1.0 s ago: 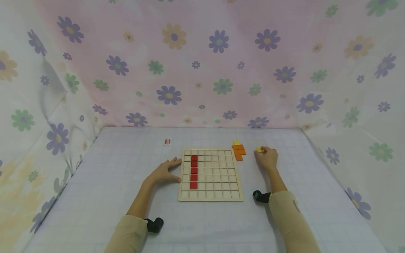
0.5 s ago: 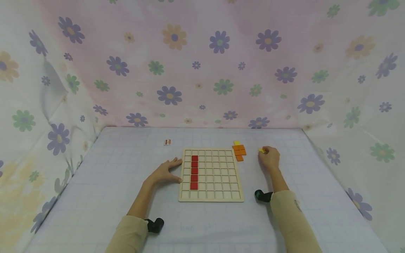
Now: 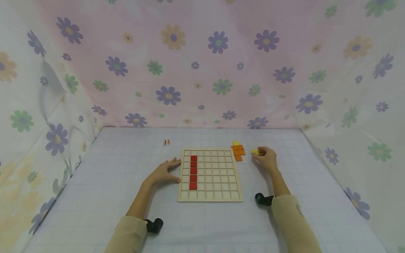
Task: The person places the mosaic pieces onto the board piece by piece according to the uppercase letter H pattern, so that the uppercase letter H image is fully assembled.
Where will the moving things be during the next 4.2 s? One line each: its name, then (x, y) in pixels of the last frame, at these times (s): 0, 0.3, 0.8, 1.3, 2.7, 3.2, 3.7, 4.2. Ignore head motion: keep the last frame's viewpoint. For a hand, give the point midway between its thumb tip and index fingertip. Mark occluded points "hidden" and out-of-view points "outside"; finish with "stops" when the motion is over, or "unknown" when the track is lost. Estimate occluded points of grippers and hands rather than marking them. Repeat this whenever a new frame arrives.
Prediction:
yellow square tile: (255, 152) (237, 152) (211, 161) (200, 170) stops
right hand: (260, 152) (242, 153) (215, 163) (204, 171) (203, 173) (201, 173) (197, 177) (197, 179)

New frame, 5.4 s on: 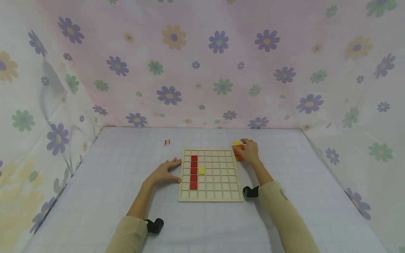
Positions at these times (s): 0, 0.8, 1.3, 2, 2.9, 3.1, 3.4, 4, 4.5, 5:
yellow square tile: (237, 143) (239, 142) (237, 142) (237, 142) (238, 143) (237, 142) (228, 149) (216, 167) (210, 172) (208, 171)
right hand: (241, 144) (245, 143) (241, 141) (242, 142) (242, 143) (240, 144) (232, 150) (219, 168) (213, 173) (210, 172)

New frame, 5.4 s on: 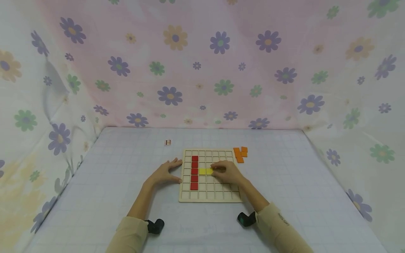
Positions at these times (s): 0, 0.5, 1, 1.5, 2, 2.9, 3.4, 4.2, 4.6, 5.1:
orange square tile: (244, 149) (244, 149) (244, 148) (244, 149) (239, 149) (218, 161) stops
right hand: (215, 171) (245, 151) (248, 147) (248, 148) (242, 149) (220, 162) stops

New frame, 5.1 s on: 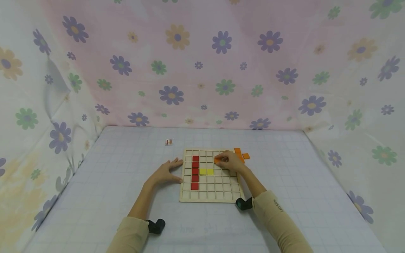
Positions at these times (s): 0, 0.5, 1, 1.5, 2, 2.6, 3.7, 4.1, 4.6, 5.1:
orange square tile: (246, 156) (246, 156) (246, 156) (246, 156) (246, 156) (247, 156) (222, 160) (217, 164) stops
right hand: (220, 162) (220, 160) (221, 158) (240, 151) (251, 157) (251, 157) (225, 161) (221, 163) (220, 166) (224, 163)

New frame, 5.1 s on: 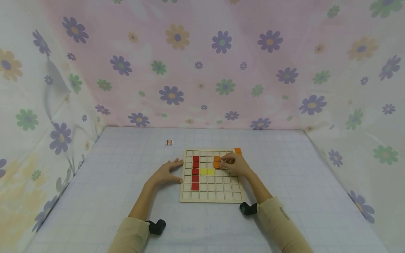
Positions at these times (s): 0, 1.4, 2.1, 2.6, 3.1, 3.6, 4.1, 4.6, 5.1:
orange square tile: hidden (241, 160) (242, 159) (237, 161) (227, 166) (219, 171) stops
right hand: (224, 163) (245, 160) (246, 161) (240, 163) (230, 168) (221, 171) (220, 172) (229, 167) (221, 161)

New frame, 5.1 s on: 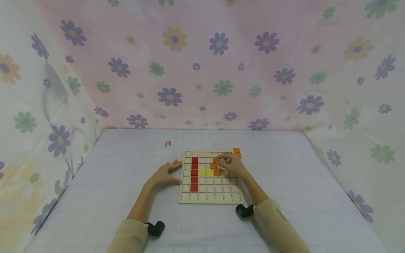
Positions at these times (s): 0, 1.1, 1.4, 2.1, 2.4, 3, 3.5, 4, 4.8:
right hand: (220, 162) (214, 167) (217, 166) (220, 167) (220, 166) (221, 162) (241, 155) (242, 157) (244, 159)

